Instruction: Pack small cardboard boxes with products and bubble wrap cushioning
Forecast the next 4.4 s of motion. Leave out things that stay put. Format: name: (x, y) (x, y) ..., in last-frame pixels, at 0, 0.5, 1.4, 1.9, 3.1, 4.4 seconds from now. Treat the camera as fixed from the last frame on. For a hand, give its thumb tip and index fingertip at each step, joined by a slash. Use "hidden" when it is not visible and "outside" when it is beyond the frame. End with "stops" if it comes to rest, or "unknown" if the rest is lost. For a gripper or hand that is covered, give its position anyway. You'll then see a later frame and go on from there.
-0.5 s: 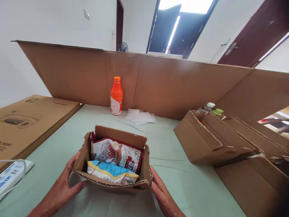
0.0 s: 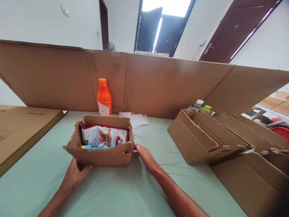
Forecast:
small cardboard box with snack bags: (102, 143) (98, 144) (100, 141) (102, 143) (90, 146) (90, 146)
long bubble wrap strip: (139, 121) (139, 119) (164, 188) (164, 188) (155, 201) outside
left hand: (90, 161)/(85, 153) (89, 164)/(83, 158) (75, 181)/(62, 163) (86, 162)/(80, 148) outside outside
right hand: (137, 145)/(129, 140) (143, 123)/(140, 122) outside (123, 169)/(124, 149) outside outside

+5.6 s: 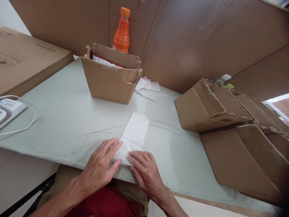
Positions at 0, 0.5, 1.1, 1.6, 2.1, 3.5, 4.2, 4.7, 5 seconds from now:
small cardboard box with snack bags: (112, 75) (112, 75) (112, 75) (112, 75) (112, 75) (115, 111) (111, 108) (111, 105) (114, 109)
long bubble wrap strip: (132, 139) (132, 136) (132, 141) (127, 146) (127, 151) hidden (110, 108) (112, 109) (112, 109)
left hand: (116, 157)/(124, 144) (121, 145)/(126, 135) (121, 143)/(125, 135) (121, 149)/(114, 133) (120, 153)/(118, 132) (77, 128)/(91, 130) (77, 124)/(89, 126) (72, 113)/(60, 92) (84, 114)/(80, 99)
right hand: (132, 165)/(126, 159) (140, 162)/(135, 155) (138, 159)/(135, 149) (134, 151)/(132, 145) (131, 154)/(130, 152) unknown

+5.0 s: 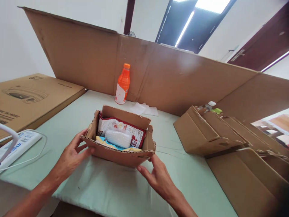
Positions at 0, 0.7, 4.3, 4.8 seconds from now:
small cardboard box with snack bags: (120, 138) (158, 159) (228, 187) (228, 187)
long bubble wrap strip: (118, 138) (118, 138) (131, 100) (130, 103)
rolled bubble wrap piece: hidden hidden (154, 100) (138, 106)
left hand: (94, 144)/(91, 130) (135, 163)/(129, 160) (136, 99)/(132, 95) unknown
right hand: (141, 163)/(142, 153) (186, 211)/(196, 166) (161, 102)/(161, 106) (264, 134)/(257, 138)

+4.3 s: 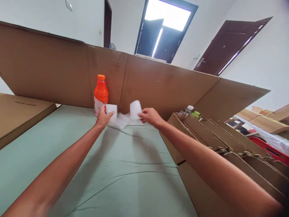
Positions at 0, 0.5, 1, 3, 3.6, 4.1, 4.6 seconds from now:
rolled bubble wrap piece: (135, 110) (120, 118) stops
loosely folded bubble wrap piece: hidden hidden hidden (238, 136) (130, 117) stops
right hand: (140, 115)/(141, 119) (240, 143)/(235, 147) outside (242, 119)/(240, 127) (126, 119)/(128, 118) (193, 123)/(187, 122) outside/(278, 192)

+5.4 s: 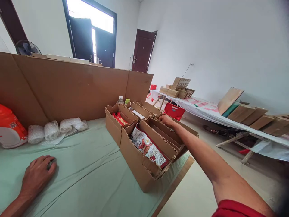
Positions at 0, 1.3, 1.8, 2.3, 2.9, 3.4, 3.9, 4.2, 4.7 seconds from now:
folded bubble wrap pad: hidden (73, 160) (54, 161) (32, 162) (10, 171) (8, 171) (10, 168) (28, 123) (39, 128)
flat bubble wrap sheet: hidden hidden (151, 99) (120, 119) (63, 156) (69, 153) stops
left hand: (53, 161)/(54, 160) (71, 162)/(72, 153) unknown

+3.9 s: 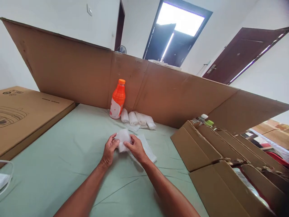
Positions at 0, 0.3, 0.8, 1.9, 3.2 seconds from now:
small cardboard box with snack bags: (226, 192) (226, 192) (226, 192) outside hidden
folded bubble wrap pad: (123, 140) (130, 111) (130, 116) (135, 121) (135, 121)
left hand: (118, 139)/(117, 133) (119, 138)/(118, 133) (122, 141)/(121, 137) (124, 148)/(121, 142) unknown
right hand: (125, 140)/(125, 134) (133, 114)/(135, 109) (126, 117)/(127, 115) outside unknown

